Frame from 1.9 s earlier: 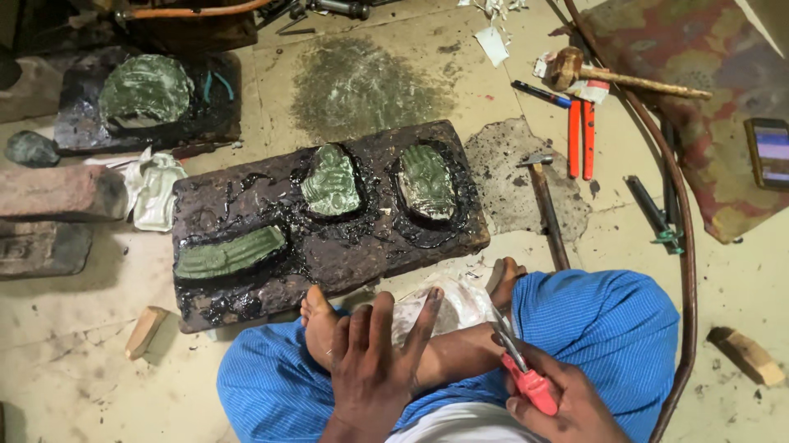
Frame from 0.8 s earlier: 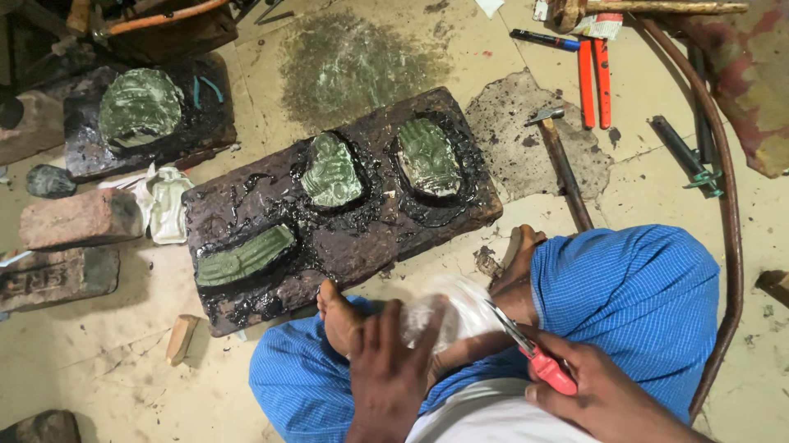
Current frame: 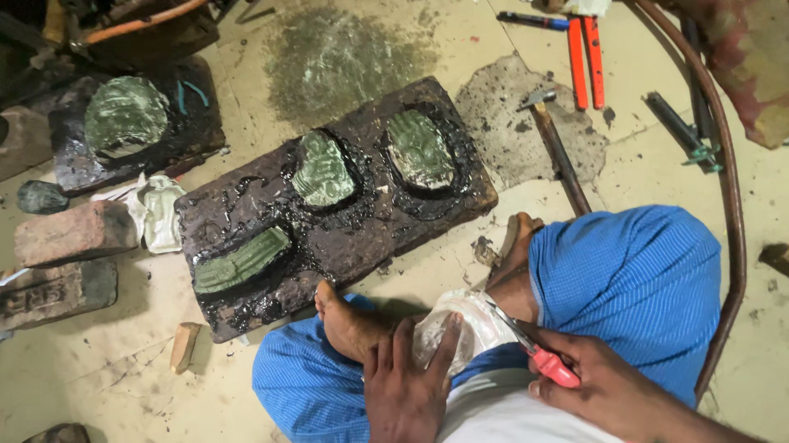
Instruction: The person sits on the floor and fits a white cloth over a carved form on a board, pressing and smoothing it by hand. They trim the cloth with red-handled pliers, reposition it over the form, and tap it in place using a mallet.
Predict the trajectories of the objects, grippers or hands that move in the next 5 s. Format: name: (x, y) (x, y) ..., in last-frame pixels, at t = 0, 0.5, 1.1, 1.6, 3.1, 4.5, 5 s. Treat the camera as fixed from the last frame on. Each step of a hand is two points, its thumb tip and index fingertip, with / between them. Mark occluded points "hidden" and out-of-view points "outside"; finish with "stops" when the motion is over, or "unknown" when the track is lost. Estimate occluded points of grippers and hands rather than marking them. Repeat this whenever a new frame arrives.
white molded cloth-like sheet: (461, 330) (458, 331) (462, 338) (457, 337) (474, 337) (414, 286) (382, 302)
red-handled cutting pliers: (540, 353) (539, 353) (539, 359) (539, 356) (548, 353) (578, 265) (595, 294)
left hand: (443, 367)/(454, 316) (445, 383)/(455, 318) (449, 395)/(458, 327) (445, 403)/(458, 326) (447, 394)/(473, 320) (434, 339)/(428, 268) (360, 324)/(395, 269)
right hand: (531, 393)/(516, 341) (532, 394)/(514, 338) (538, 396)/(511, 338) (525, 392)/(509, 337) (540, 393)/(516, 335) (569, 294)/(574, 232) (585, 268)/(584, 238)

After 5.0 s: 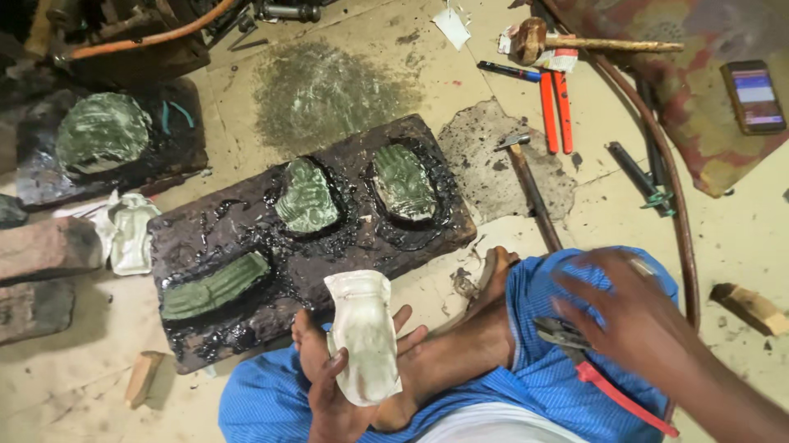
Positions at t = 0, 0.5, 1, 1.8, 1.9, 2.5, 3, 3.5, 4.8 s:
white molded cloth-like sheet: (364, 336) (322, 370) (396, 330) (421, 254) (422, 192) (405, 168) (398, 173) (398, 176) (410, 171)
left hand: (341, 359)/(377, 302) (357, 339)/(354, 327) (382, 337)/(342, 311) (314, 268)/(346, 272) (317, 277)/(341, 283) (377, 298)/(364, 313) (378, 297)/(364, 313) (373, 306)/(364, 318) (413, 163)/(405, 168)
right hand: (560, 306)/(558, 277) (488, 236)/(484, 230) (545, 72)/(549, 52) (445, 292)/(438, 214) (418, 234)/(440, 169) (411, 163)/(420, 145) (395, 177)/(396, 155) (400, 186)/(398, 159) (527, 202)/(534, 178)

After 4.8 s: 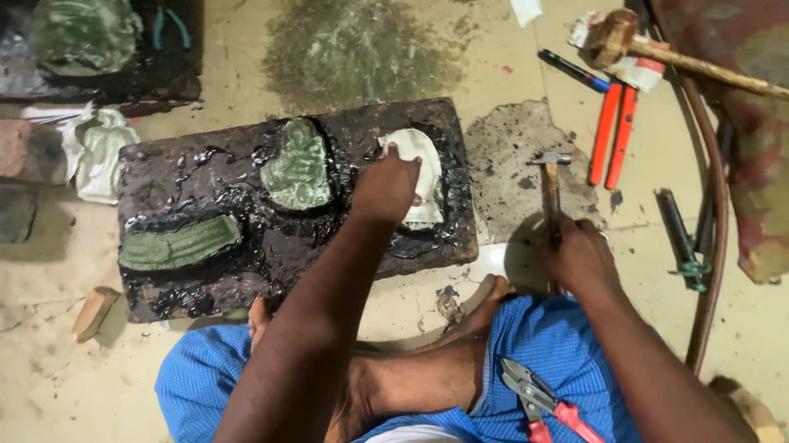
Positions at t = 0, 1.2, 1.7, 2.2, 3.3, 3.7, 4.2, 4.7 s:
white molded cloth-like sheet: (415, 176) (411, 177) (409, 178) (412, 178) (416, 168) (410, 155) (274, 263) (281, 282)
red-handled cutting pliers: (549, 410) (549, 410) (549, 410) (549, 410) (549, 410) (575, 437) (460, 369) (445, 356)
small metal-headed hammer: (551, 219) (425, 320) (432, 309) (453, 304) (690, 399) stops
left hand: (421, 168)/(411, 169) (415, 192)/(419, 159) (417, 172)/(410, 161) (414, 198)/(416, 162) (431, 186)/(377, 152) (403, 177)/(392, 158) (294, 317)/(285, 255) (296, 344)/(280, 279)
right hand: (539, 242)/(555, 216) (437, 311)/(433, 302) (432, 311)/(439, 287) (433, 301)/(444, 274) (559, 426)/(568, 401) (548, 414)/(568, 387) (462, 405)/(452, 361) (454, 391)/(446, 345)

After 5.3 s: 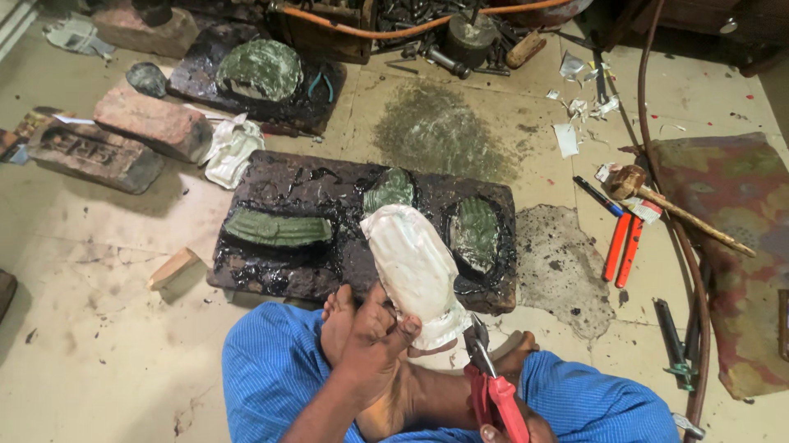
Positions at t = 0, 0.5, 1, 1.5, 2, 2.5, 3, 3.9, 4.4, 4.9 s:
white molded cloth-like sheet: (413, 274) (411, 286) (402, 291) (407, 288) (384, 277) (388, 295) (403, 307) (446, 410) (454, 403) (461, 427)
red-handled cutting pliers: (493, 384) (492, 394) (488, 396) (488, 397) (496, 427) (510, 435) outside stops
left hand: (420, 321)/(411, 276) (417, 333)/(404, 282) (411, 339)/(390, 289) (411, 334)/(399, 288) (387, 319)/(381, 284) (374, 334)/(378, 294) (382, 343)/(390, 305) (398, 384)/(420, 359) (417, 390)/(411, 381) (421, 413)/(416, 408)
right hand: (483, 429)/(483, 384) outside/(487, 403) outside/(469, 404) outside/(473, 406) (506, 442)/(505, 409) outside/(538, 427) (598, 442)/(606, 410) (455, 395)/(440, 387) (463, 388)/(451, 392) (461, 423)/(453, 411)

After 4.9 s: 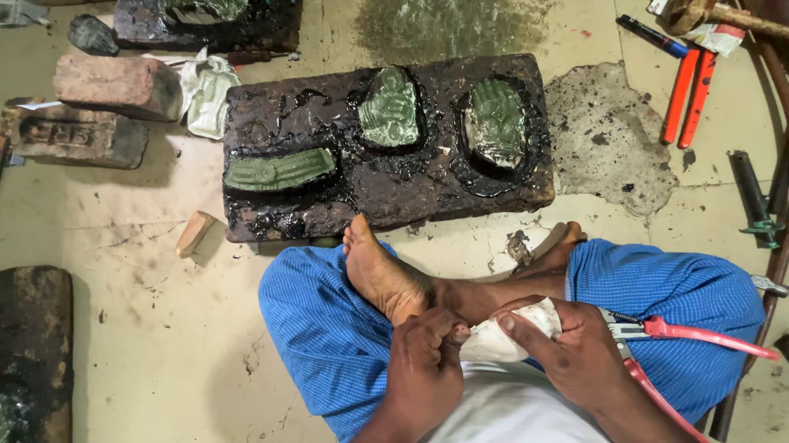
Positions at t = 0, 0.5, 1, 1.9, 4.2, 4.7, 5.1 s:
white molded cloth-like sheet: (508, 332) (515, 345) (518, 363) (525, 354) hidden (373, 228) (450, 240)
left hand: (463, 326)/(456, 324) (457, 338)/(457, 330) (454, 352)/(455, 344) (473, 374)/(481, 361) (372, 176)/(362, 163) (380, 192)/(372, 178) (424, 247)/(421, 231)
right hand: (508, 327)/(499, 317) (520, 331)/(510, 335) (527, 344)/(514, 345) (532, 353)/(521, 316) unknown

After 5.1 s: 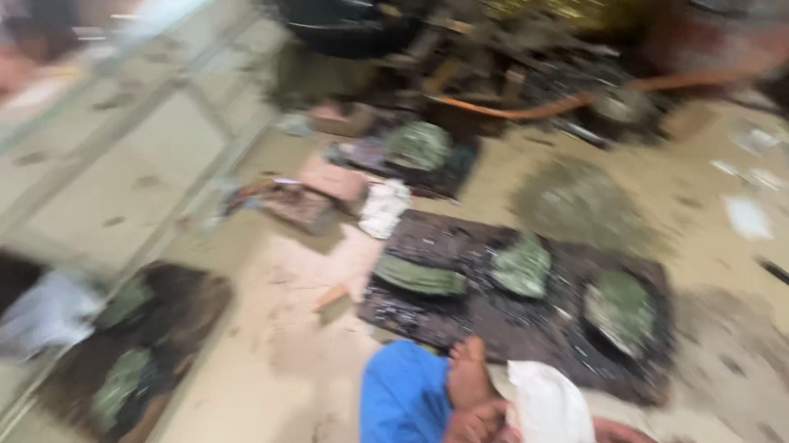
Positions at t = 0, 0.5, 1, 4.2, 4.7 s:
white molded cloth-like sheet: (550, 404) outside outside hidden hidden
left hand: (521, 398)/(521, 382) (526, 442)/(540, 432) outside unknown

